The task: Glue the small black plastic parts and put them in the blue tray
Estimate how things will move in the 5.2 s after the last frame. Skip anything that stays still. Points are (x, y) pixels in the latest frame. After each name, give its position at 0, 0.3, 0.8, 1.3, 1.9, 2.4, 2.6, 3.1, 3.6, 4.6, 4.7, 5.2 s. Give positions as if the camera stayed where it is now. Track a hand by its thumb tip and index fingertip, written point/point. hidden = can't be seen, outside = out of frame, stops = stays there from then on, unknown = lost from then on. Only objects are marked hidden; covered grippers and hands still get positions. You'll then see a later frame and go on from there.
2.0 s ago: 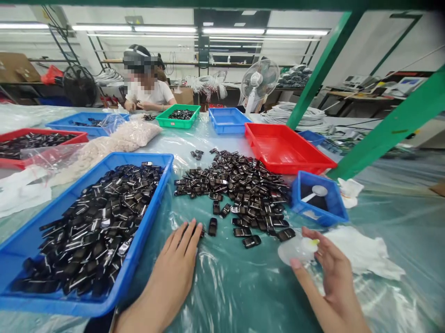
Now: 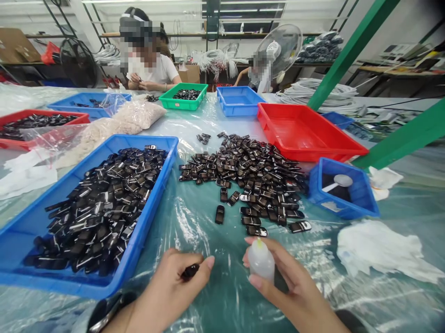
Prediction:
translucent glue bottle with yellow nozzle: (261, 262) (266, 265) (261, 272) (261, 273) (260, 276) (257, 277) (256, 276) (255, 277) (257, 279) (256, 276) stops
small black plastic part: (191, 271) (197, 267) (198, 246) (199, 256) (202, 263) (205, 271) (205, 273) (205, 274) (205, 274) (208, 269) stops
left hand: (211, 256)/(183, 276) (213, 265)/(202, 282) (205, 256)/(211, 232) (203, 264)/(208, 249) (205, 273)/(214, 259) (209, 278)/(216, 269) (210, 281)/(216, 270) (209, 283)/(217, 272) (209, 281)/(216, 271) (211, 277)/(222, 259) (207, 273)/(222, 251) (208, 272)/(224, 251)
right hand: (250, 270)/(246, 242) (256, 267)/(253, 243) (251, 279)/(243, 248) (251, 282)/(243, 252) (253, 287)/(241, 255) (249, 291)/(237, 257) (249, 289)/(237, 257) (249, 287)/(236, 257) (253, 292)/(238, 257) (252, 289)/(238, 256) stops

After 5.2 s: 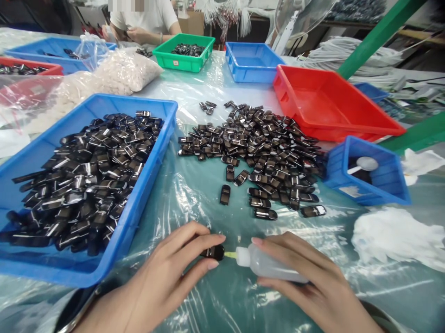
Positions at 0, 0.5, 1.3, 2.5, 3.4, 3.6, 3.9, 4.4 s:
translucent glue bottle with yellow nozzle: (271, 263) (271, 264) (272, 265) (291, 225) (291, 225) (291, 225) (291, 225) (276, 233)
small black plastic part: (213, 253) (213, 254) (215, 256) (187, 223) (208, 267) (213, 293) hidden hidden
left hand: (212, 257)/(232, 236) (212, 260)/(229, 243) (211, 261)/(229, 243) (190, 226)/(196, 212) (210, 269)/(229, 264) (211, 302)/(231, 278) (131, 219)/(134, 173) (225, 212)/(237, 202)
right hand: (264, 274)/(252, 243) (264, 273)/(251, 241) (266, 276)/(251, 243) (239, 256)/(227, 239) (219, 271)/(225, 259) (221, 299)/(220, 268) (350, 263)/(413, 267) (267, 239)/(264, 217)

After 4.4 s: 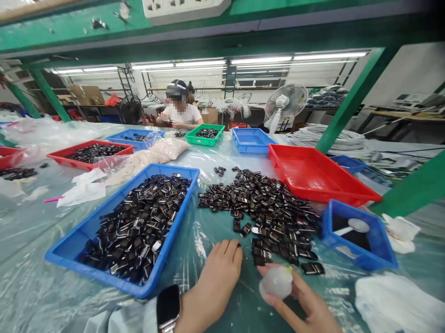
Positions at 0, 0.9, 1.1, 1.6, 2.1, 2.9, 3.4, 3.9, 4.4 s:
translucent glue bottle with yellow nozzle: (276, 283) (273, 298) (273, 305) (272, 307) (270, 305) (271, 307) stops
small black plastic part: (239, 246) (216, 280) (219, 273) (216, 278) (219, 289) (218, 290) (220, 290) stops
left hand: (234, 260)/(244, 251) (230, 285)/(224, 290) (220, 273)/(233, 273) (222, 285)/(228, 276) (229, 300)/(233, 288) (229, 303)/(233, 289) (227, 299)/(233, 287) (224, 303)/(236, 286) (223, 301)/(237, 283)
right hand: (269, 288)/(265, 267) (264, 308)/(260, 277) (263, 312)/(260, 277) (262, 320)/(261, 287) (267, 319)/(255, 286) stops

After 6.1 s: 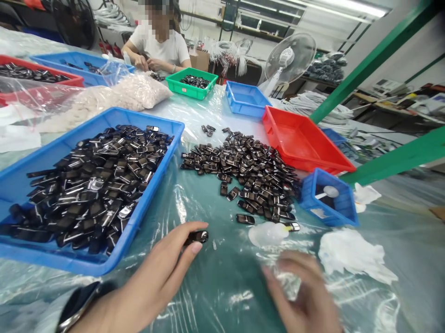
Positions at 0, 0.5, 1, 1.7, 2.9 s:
small black plastic part: (198, 238) (200, 241) (203, 247) (210, 268) hidden
left hand: (199, 241)/(208, 226) (201, 243)/(210, 234) (204, 251)/(216, 242) (209, 272)/(222, 269) (155, 201)/(154, 170)
right hand: (264, 263)/(269, 256) (216, 247)/(205, 247) (226, 243)/(219, 248) (228, 268)/(229, 271) (286, 251)/(308, 233)

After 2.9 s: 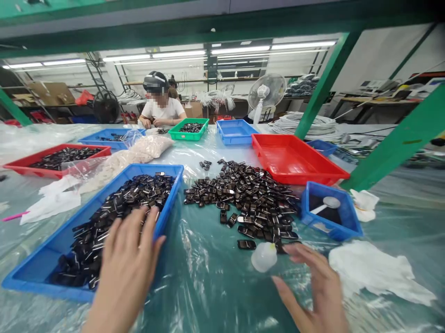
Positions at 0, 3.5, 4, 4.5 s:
translucent glue bottle with yellow nozzle: (264, 256) hidden hidden (266, 278)
left hand: (160, 236)/(158, 211) (236, 171)/(235, 167) (247, 181)/(246, 176) (222, 258)/(227, 247)

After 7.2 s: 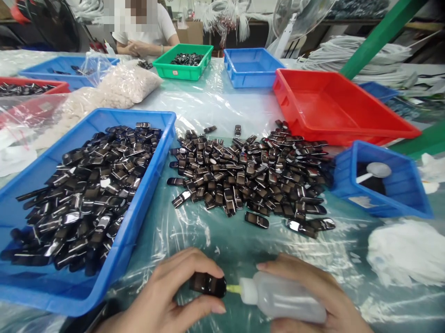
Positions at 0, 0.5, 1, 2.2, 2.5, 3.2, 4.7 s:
translucent glue bottle with yellow nozzle: (284, 298) (282, 296) (281, 294) (279, 295) (279, 294) (287, 284) (291, 241)
small black plastic part: (209, 285) (208, 282) (207, 281) (212, 291) (213, 292) (203, 271) (208, 271)
left hand: (230, 303)/(224, 280) (227, 300)/(222, 276) (221, 289)/(222, 276) (218, 302)/(224, 290) (215, 302)/(223, 290) (212, 278)/(221, 268) (210, 279)/(221, 270)
right hand: (265, 325)/(260, 268) (268, 323)/(260, 271) (263, 318)/(259, 271) (268, 328)/(256, 270) (265, 324)/(255, 270) (271, 296)/(269, 257) (225, 262)/(223, 270)

